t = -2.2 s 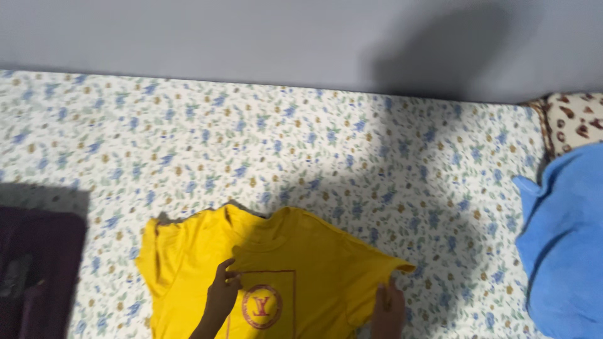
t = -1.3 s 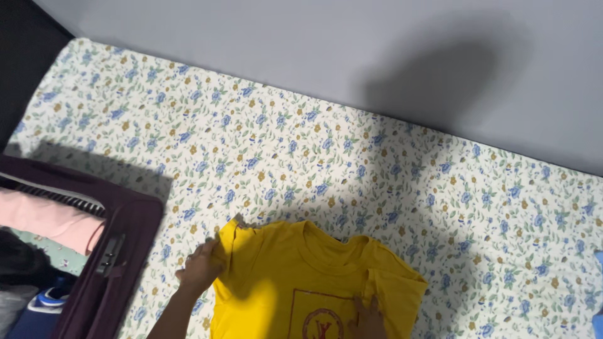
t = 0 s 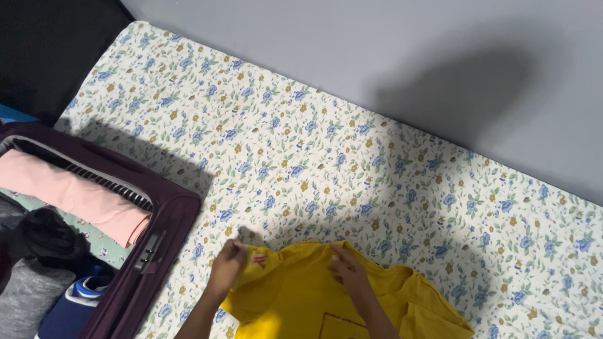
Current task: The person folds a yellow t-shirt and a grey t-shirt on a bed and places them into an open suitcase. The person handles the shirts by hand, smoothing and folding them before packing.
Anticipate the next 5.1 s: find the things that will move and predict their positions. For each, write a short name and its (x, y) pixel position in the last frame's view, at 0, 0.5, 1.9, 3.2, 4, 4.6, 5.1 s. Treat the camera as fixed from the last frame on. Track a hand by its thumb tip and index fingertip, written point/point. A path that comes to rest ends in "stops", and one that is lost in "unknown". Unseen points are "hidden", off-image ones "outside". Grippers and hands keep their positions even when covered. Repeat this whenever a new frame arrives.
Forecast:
yellow t-shirt: (334, 306) (330, 294) (364, 313) outside outside outside outside
left hand: (244, 247)/(245, 249) (217, 233)/(208, 231) (304, 282)/(313, 266) outside outside/(248, 314) (268, 323)/(269, 310) (272, 304)/(268, 287)
right hand: (337, 256)/(332, 249) (354, 243)/(349, 235) outside/(419, 325) outside outside outside outside

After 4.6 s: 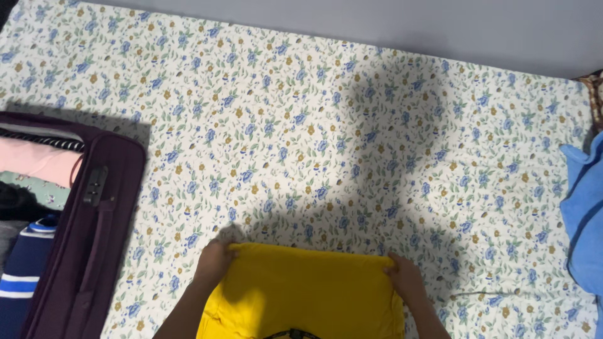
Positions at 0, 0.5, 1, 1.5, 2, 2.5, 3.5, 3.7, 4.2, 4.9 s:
yellow t-shirt: (306, 297) (303, 287) (296, 315) (294, 306) (290, 305) (281, 312) (270, 305) (267, 310) (245, 321) (296, 207)
left hand: (236, 253)/(235, 243) (219, 217)/(213, 206) (194, 290)/(194, 277) outside/(228, 337) outside/(357, 328) (332, 310)/(348, 306) outside/(327, 327) outside/(321, 323) outside/(260, 317) (245, 266)/(251, 243)
right hand: (386, 267)/(389, 255) (409, 232)/(409, 223) (421, 314)/(416, 305) outside/(402, 336) (381, 320)/(399, 312) (350, 334)/(371, 299) (360, 320)/(357, 308) (352, 328)/(341, 311) (323, 306)/(313, 288) (350, 263)/(344, 244)

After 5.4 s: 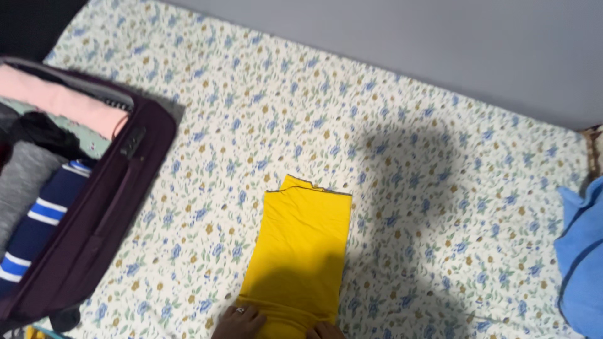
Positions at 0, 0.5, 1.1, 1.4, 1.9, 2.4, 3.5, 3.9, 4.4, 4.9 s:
yellow t-shirt: (297, 264) (298, 260) (305, 246) (303, 257) (306, 249) (299, 253) (292, 247) (272, 284) (229, 289) (181, 251)
left hand: (258, 323)/(264, 313) (263, 303)/(258, 293) (278, 313)/(279, 288) (277, 312)/(279, 292) (284, 297)/(288, 279) (278, 292)/(284, 277) (268, 253)/(257, 241) (269, 276)/(259, 274) (225, 269)/(225, 257) (169, 254)/(178, 244)
right hand: (302, 331)/(307, 328) (317, 316)/(320, 309) (316, 313)/(308, 295) (313, 309)/(310, 297) (317, 298)/(309, 284) (298, 303)/(304, 282) (300, 266)/(293, 248) (285, 280)/(285, 280) (255, 283)/(249, 272) (205, 271)/(215, 245)

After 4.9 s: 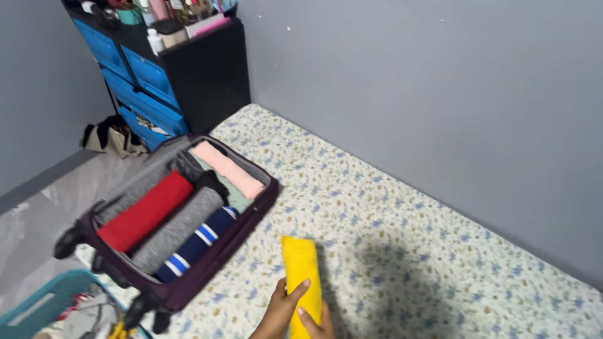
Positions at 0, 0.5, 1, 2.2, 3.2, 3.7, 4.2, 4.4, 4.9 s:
yellow t-shirt: (302, 282) (219, 217) (208, 173) (229, 183) (206, 188) stops
left hand: (305, 279)/(297, 277) (212, 199)/(196, 185) (200, 168)/(197, 161) (204, 186)/(206, 172) (90, 268)/(99, 259) (2, 333)/(19, 322) outside/(13, 335) outside outside
right hand: (301, 308)/(307, 291) (228, 245)/(242, 224) (218, 197)/(233, 176) (250, 222)/(243, 202) (182, 269)/(186, 249) (141, 312)/(146, 293) (113, 312)/(115, 305) (119, 319)/(119, 314) (149, 327)/(148, 327)

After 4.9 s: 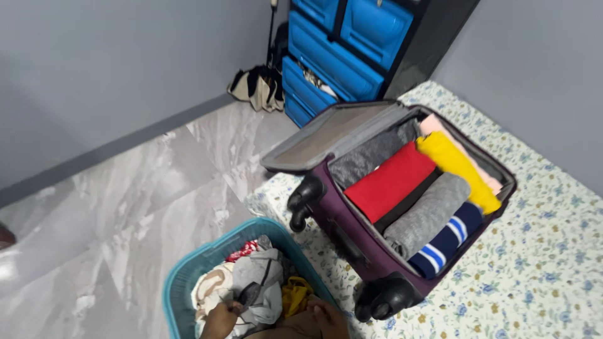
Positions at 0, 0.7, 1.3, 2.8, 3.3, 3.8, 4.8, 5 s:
grey t-shirt: (256, 287) (257, 286) (245, 311) outside outside outside outside outside
left hand: (240, 307)/(242, 304) (247, 302)/(243, 293) (232, 278)/(233, 267) outside/(405, 305) outside unknown
right hand: (316, 302)/(310, 300) (316, 315)/(312, 312) (320, 315)/(313, 310) (495, 319)/(451, 277) outside outside outside outside

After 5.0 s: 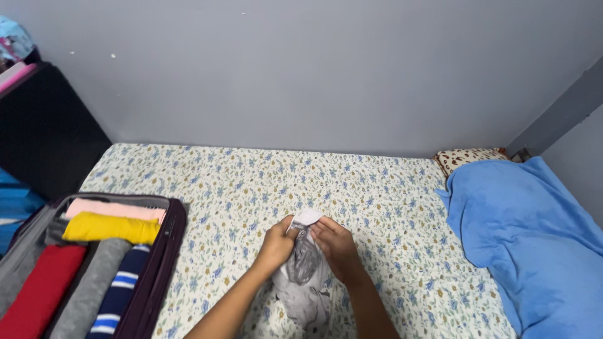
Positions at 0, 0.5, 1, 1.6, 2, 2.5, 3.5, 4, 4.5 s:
grey t-shirt: (303, 268) (301, 257) (294, 259) (306, 253) (312, 249) (325, 248) (326, 243) (330, 247) (338, 228)
left hand: (298, 226)/(300, 219) (303, 231)/(298, 215) (273, 212)/(281, 203) (267, 223)/(265, 216) (309, 234)/(300, 212) (307, 215)/(311, 204) (325, 235)/(320, 214) (323, 220)/(317, 209) (345, 236)/(324, 236)
right hand: (319, 229)/(315, 217) (317, 214)/(319, 215) (312, 227)/(315, 208) (322, 209)/(315, 199) (337, 211)/(327, 208) (331, 233)/(331, 215) (338, 219)/(333, 206) (340, 221)/(333, 225) (333, 199)/(326, 204)

